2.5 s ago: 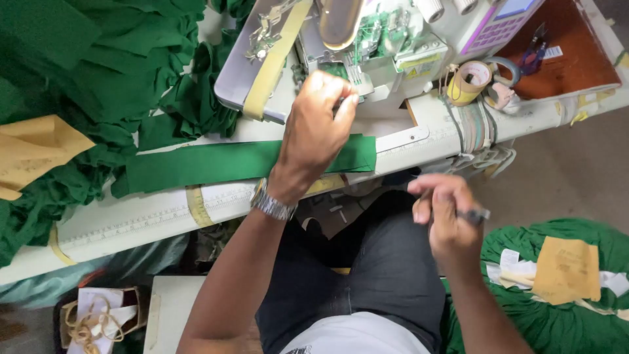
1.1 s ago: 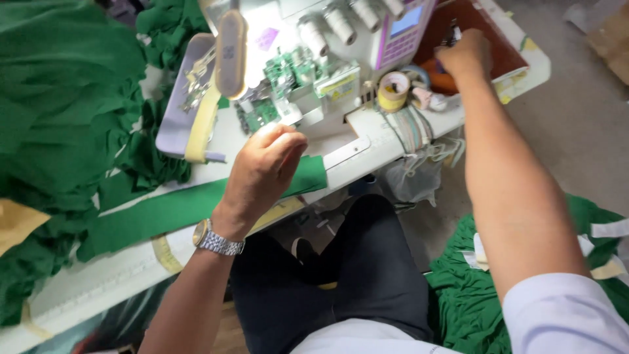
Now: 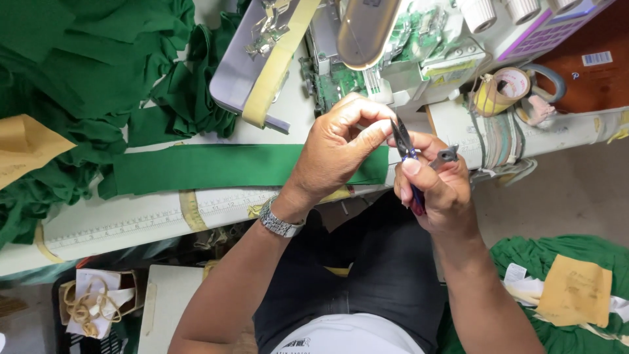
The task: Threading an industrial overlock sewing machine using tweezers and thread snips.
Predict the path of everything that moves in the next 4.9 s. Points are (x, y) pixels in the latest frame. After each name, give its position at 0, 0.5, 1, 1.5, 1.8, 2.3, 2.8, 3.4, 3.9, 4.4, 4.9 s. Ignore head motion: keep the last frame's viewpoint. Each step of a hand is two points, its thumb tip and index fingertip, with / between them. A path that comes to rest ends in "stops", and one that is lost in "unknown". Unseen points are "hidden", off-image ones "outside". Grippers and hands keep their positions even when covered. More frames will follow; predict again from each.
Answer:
metal tweezers: (440, 159) (441, 156) (552, 178) (594, 45) (564, 86) (475, 209) (421, 163) (413, 161) (406, 165) (424, 109) (418, 100)
purple-handled thread snips: (410, 164) (406, 158) (506, 180) (582, 72) (582, 82) stops
thin white sewing thread: (385, 106) (384, 104) hidden hidden hidden (380, 95) (389, 89) (384, 91) (375, 98) (382, 71) hidden
left hand: (395, 123)/(399, 120) (393, 122)/(398, 122) (388, 127)/(393, 129) (380, 130)/(384, 132) (378, 129)/(381, 130) (363, 114)/(370, 113) (379, 105)/(390, 104) (376, 109)/(387, 112) (361, 111)/(376, 107) (343, 62)/(341, 21) (366, 46)/(369, 19)
right hand: (407, 162)/(391, 136) (409, 157)/(393, 132) (513, 166)/(513, 139) (581, 52)/(585, 59) (583, 59)/(597, 55) (494, 191)/(461, 181) (397, 152)/(406, 128) (397, 153)/(403, 133) (388, 157)/(387, 140) (409, 96)/(405, 79) (405, 82)/(399, 65)

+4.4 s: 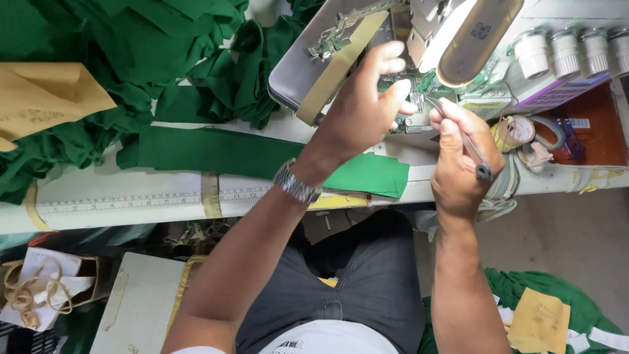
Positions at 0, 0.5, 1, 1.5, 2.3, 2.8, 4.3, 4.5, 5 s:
metal tweezers: (462, 136) (456, 127) (457, 133) (457, 124) stops
left hand: (402, 82)/(400, 47) (414, 73)/(416, 51) (410, 78)/(418, 56) (398, 72)/(419, 50) (407, 75)/(421, 49) (406, 76)/(418, 53) (417, 77)/(422, 54) (420, 75)/(423, 55) (423, 75)/(426, 55)
right hand: (451, 122)/(450, 107) (447, 109)/(444, 95) (448, 119)/(446, 103) (448, 110)/(446, 95) stops

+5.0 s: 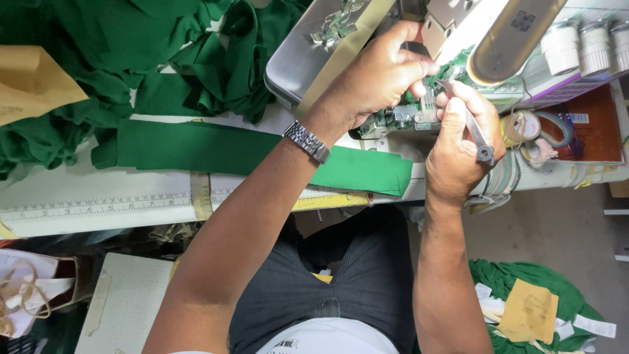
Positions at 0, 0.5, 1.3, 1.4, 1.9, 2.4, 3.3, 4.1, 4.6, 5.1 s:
left hand: (433, 67)/(436, 44) (431, 68)/(434, 43) (416, 63)/(428, 41) (428, 70)/(432, 45) (422, 64)/(431, 42) (417, 63)/(430, 40) (435, 67)/(424, 50) (434, 66)/(426, 51) (427, 63)/(432, 40) (427, 64)/(436, 24)

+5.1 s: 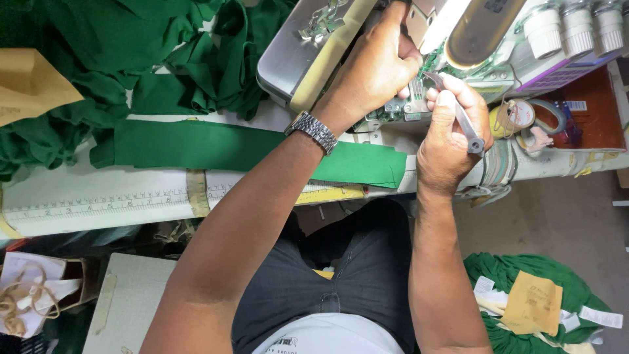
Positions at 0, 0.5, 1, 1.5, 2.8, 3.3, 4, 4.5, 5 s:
metal tweezers: (457, 109) (458, 110) (449, 115) (448, 108) (468, 128) (465, 119) (493, 131) (520, 156) (488, 178)
thin white sewing thread: hidden hidden hidden (414, 55) (400, 45) (399, 39) (425, 59) (449, 78) (443, 92)
left hand: (414, 54)/(422, 14) (401, 48)/(404, 10) (401, 50)/(406, 15) (402, 50)/(405, 14) (380, 26)/outside (392, 12)/(385, 4) (429, 91)/(430, 92) (452, 115)/(457, 109) (440, 125)/(443, 132)
right hand: (451, 95)/(449, 80) (450, 96)/(448, 81) (441, 93)/(442, 80) (443, 91)/(444, 76) (464, 115)/(468, 98) (459, 108)/(458, 91) (482, 116)/(480, 102) (517, 148)/(521, 128) (474, 174)/(481, 152)

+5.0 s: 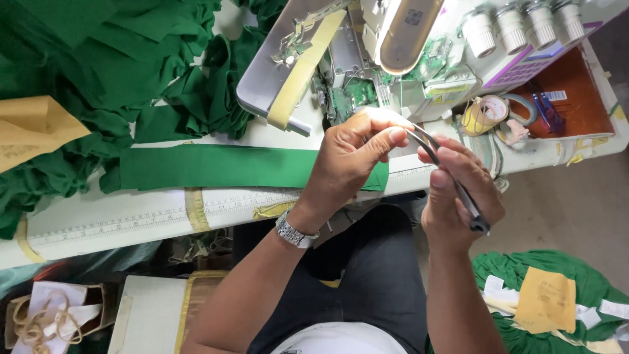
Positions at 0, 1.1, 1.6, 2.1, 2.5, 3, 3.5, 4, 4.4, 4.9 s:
metal tweezers: (453, 178) (435, 167) (435, 168) (437, 139) (423, 116) (421, 112) stops
left hand: (402, 133)/(407, 139) (395, 127)/(405, 129) (394, 129)/(400, 121) (358, 88)/(355, 54) (375, 64)/(378, 44) (368, 68)/(379, 59) (370, 70)/(380, 56) stops
right hand: (439, 175)/(444, 154) (423, 165)/(423, 143) (423, 165)/(421, 144) (426, 126)/(424, 113) (413, 104)/(407, 89) (412, 99)/(403, 86) stops

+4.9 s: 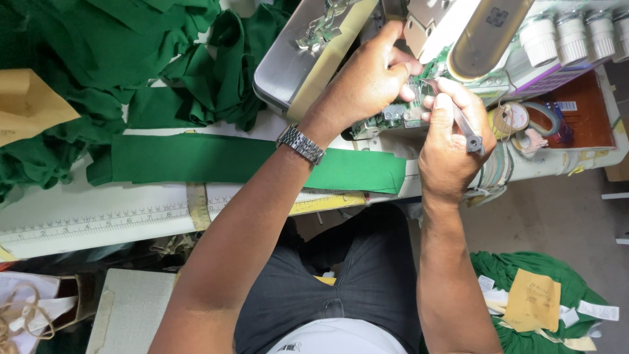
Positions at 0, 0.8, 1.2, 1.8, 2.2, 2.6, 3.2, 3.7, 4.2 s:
metal tweezers: (456, 112) (454, 111) (454, 111) (453, 118) (456, 120) (459, 125) (461, 127) (455, 119) (455, 118)
left hand: (403, 64)/(416, 48) (413, 66)/(419, 50) (413, 66)/(420, 50) (399, 54)/(405, 29) (398, 60)/(403, 32) (418, 75)/(416, 48) (410, 73)/(409, 41) (407, 65)/(413, 42) (401, 66)/(413, 42)
right hand: (447, 97)/(442, 84) (446, 98)/(440, 83) (445, 98)/(440, 83) (440, 106)/(438, 92) (447, 108)/(442, 93) (445, 110)/(441, 97) (453, 115)/(450, 99) (450, 106)/(446, 89) (448, 103)/(444, 87)

